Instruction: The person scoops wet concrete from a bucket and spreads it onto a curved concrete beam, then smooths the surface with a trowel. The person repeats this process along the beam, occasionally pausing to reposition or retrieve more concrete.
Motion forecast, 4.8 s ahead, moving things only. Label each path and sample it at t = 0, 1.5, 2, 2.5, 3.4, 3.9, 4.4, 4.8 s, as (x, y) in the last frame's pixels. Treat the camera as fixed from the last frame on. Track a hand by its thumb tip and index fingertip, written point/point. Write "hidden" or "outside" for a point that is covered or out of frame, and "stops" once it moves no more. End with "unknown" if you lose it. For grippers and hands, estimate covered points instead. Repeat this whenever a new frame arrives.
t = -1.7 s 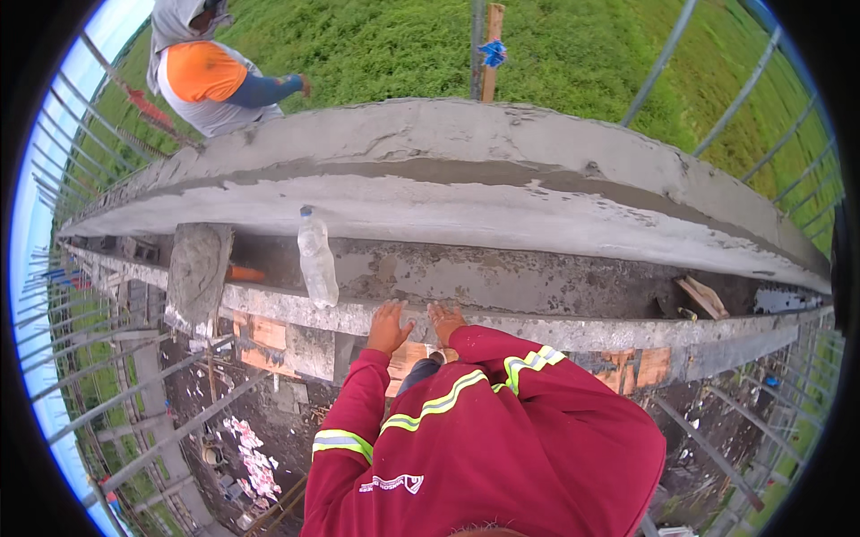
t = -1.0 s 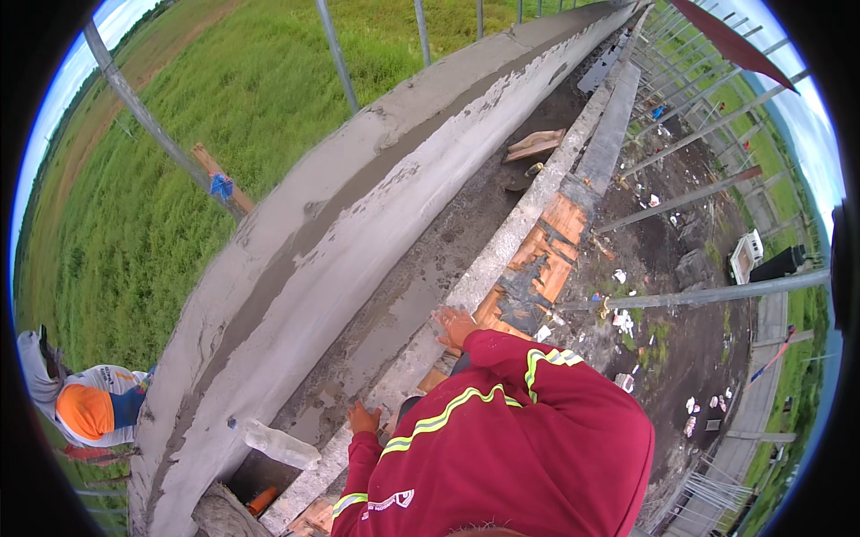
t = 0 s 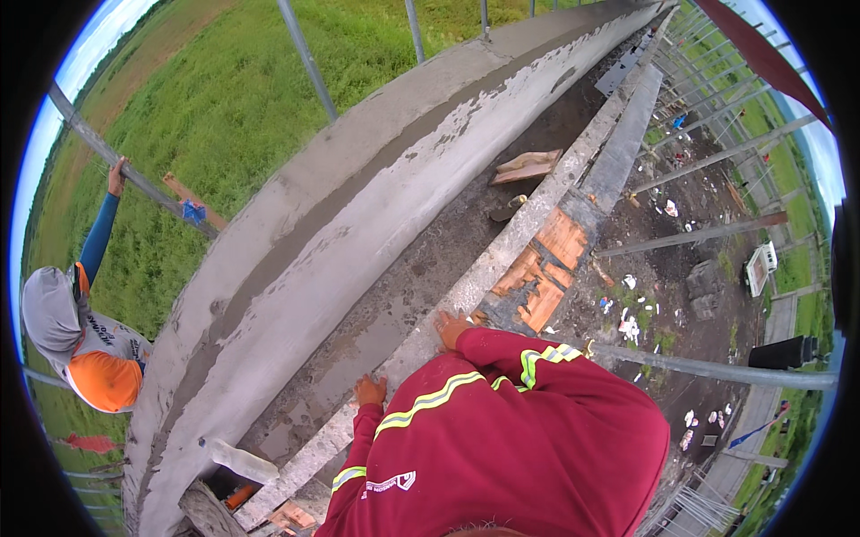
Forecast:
left hand: (385, 377)/(366, 376) (451, 311)/(426, 315) (454, 305)/(428, 308) (457, 313)/(431, 311) (440, 333)/(420, 323) (437, 334)/(419, 325) (439, 331)/(422, 322) (452, 319)/(429, 311)
right hand: (439, 350)/(435, 322) (537, 214)/(555, 221) (504, 241)/(500, 226) (488, 261)/(492, 247) (478, 273)/(480, 257) stops

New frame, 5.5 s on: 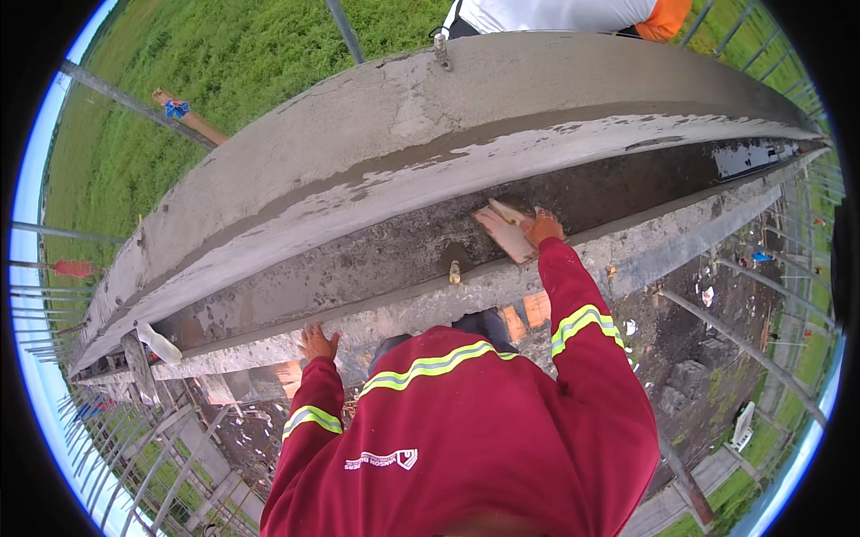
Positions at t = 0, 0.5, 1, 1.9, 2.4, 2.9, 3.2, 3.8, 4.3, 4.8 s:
wooden plastering float: (509, 230) (478, 238) (294, 314) (239, 215) (215, 249) (354, 164) (456, 133) (276, 195) (328, 64) (346, 81)
small grey sponge piece: hidden (395, 289) (430, 271) (487, 242) (517, 246) (512, 245) (502, 255) (517, 254) (513, 240) (519, 245)
left hand: (342, 333)/(318, 320) (399, 295)/(399, 291) (297, 322)/(302, 319) (210, 209)/(204, 216) (191, 247)/(184, 243) (337, 168)/(322, 149) (465, 130)/(436, 113) (244, 204)/(234, 195) (313, 51)/(303, 44) (332, 62)/(321, 55)
right hand: (521, 224)/(538, 213) (486, 238)/(488, 223) (348, 357)/(330, 347) (479, 249)/(483, 242) (508, 250)/(515, 246) (504, 248)/(507, 246) (496, 258)/(497, 254) (511, 257)/(513, 254) (506, 244)/(508, 242) (512, 248)/(517, 246)

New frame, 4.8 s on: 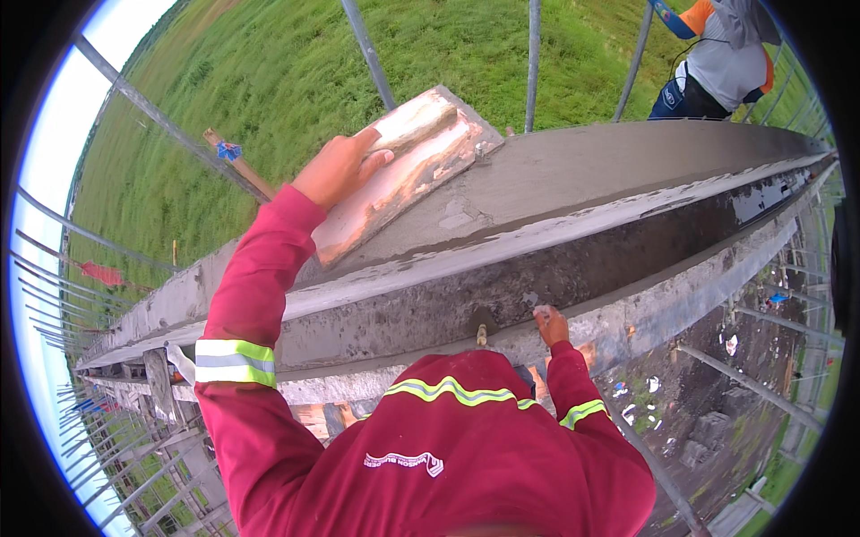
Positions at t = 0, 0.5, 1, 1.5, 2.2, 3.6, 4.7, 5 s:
wooden plastering float: (400, 169) (275, 268) (372, 227) (243, 301) (311, 252) (390, 241) (539, 213) (421, 248)
small grey sponge piece: (542, 310) (543, 314) (533, 298) (534, 306) (530, 309) (531, 308) (520, 302) (524, 309)
left hand: (390, 153)/(379, 143) (257, 269)/(250, 256) (375, 216)/(360, 208) (225, 298)/(217, 292) (301, 250)/(293, 237) (367, 249)/(357, 233) (563, 200)/(539, 190) (415, 253)/(397, 239)
right hand: (535, 313)/(540, 310) (536, 317)/(538, 315) (526, 301)/(528, 297) (527, 309)/(529, 306) (523, 310)/(527, 308) (525, 309)/(528, 307) (514, 305)/(517, 302) (517, 312)/(520, 308)

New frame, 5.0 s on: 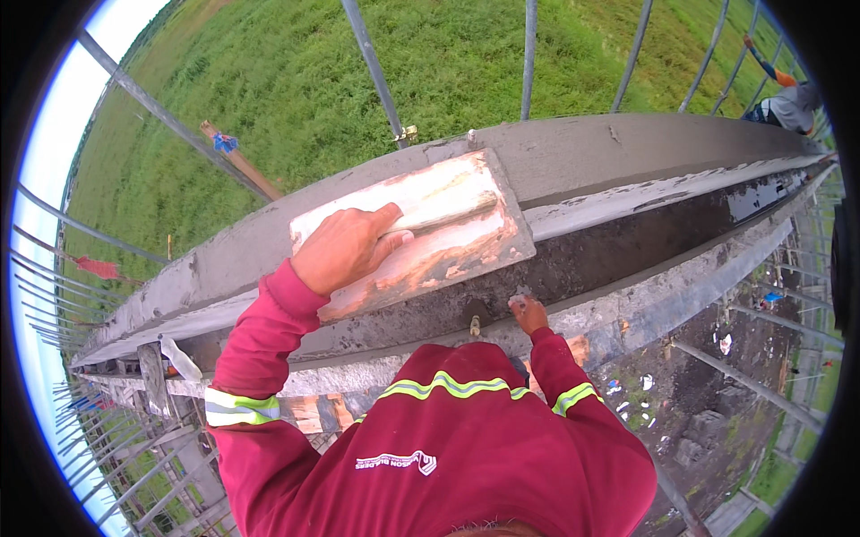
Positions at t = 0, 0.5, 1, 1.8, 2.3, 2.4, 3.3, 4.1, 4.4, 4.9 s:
wooden plastering float: (414, 232) (334, 238) (621, 175) (433, 243) (372, 262) (447, 248) (576, 184) (655, 199) (596, 196) (420, 234)
left hand: (408, 236)/(390, 223) (300, 248)/(295, 230) (639, 155)/(621, 141) (421, 251)/(407, 236) (334, 281)/(327, 258) (412, 258)/(404, 232) (587, 164)/(569, 149) (662, 234)/(675, 213) (605, 231)/(618, 205) (441, 272)/(447, 243)

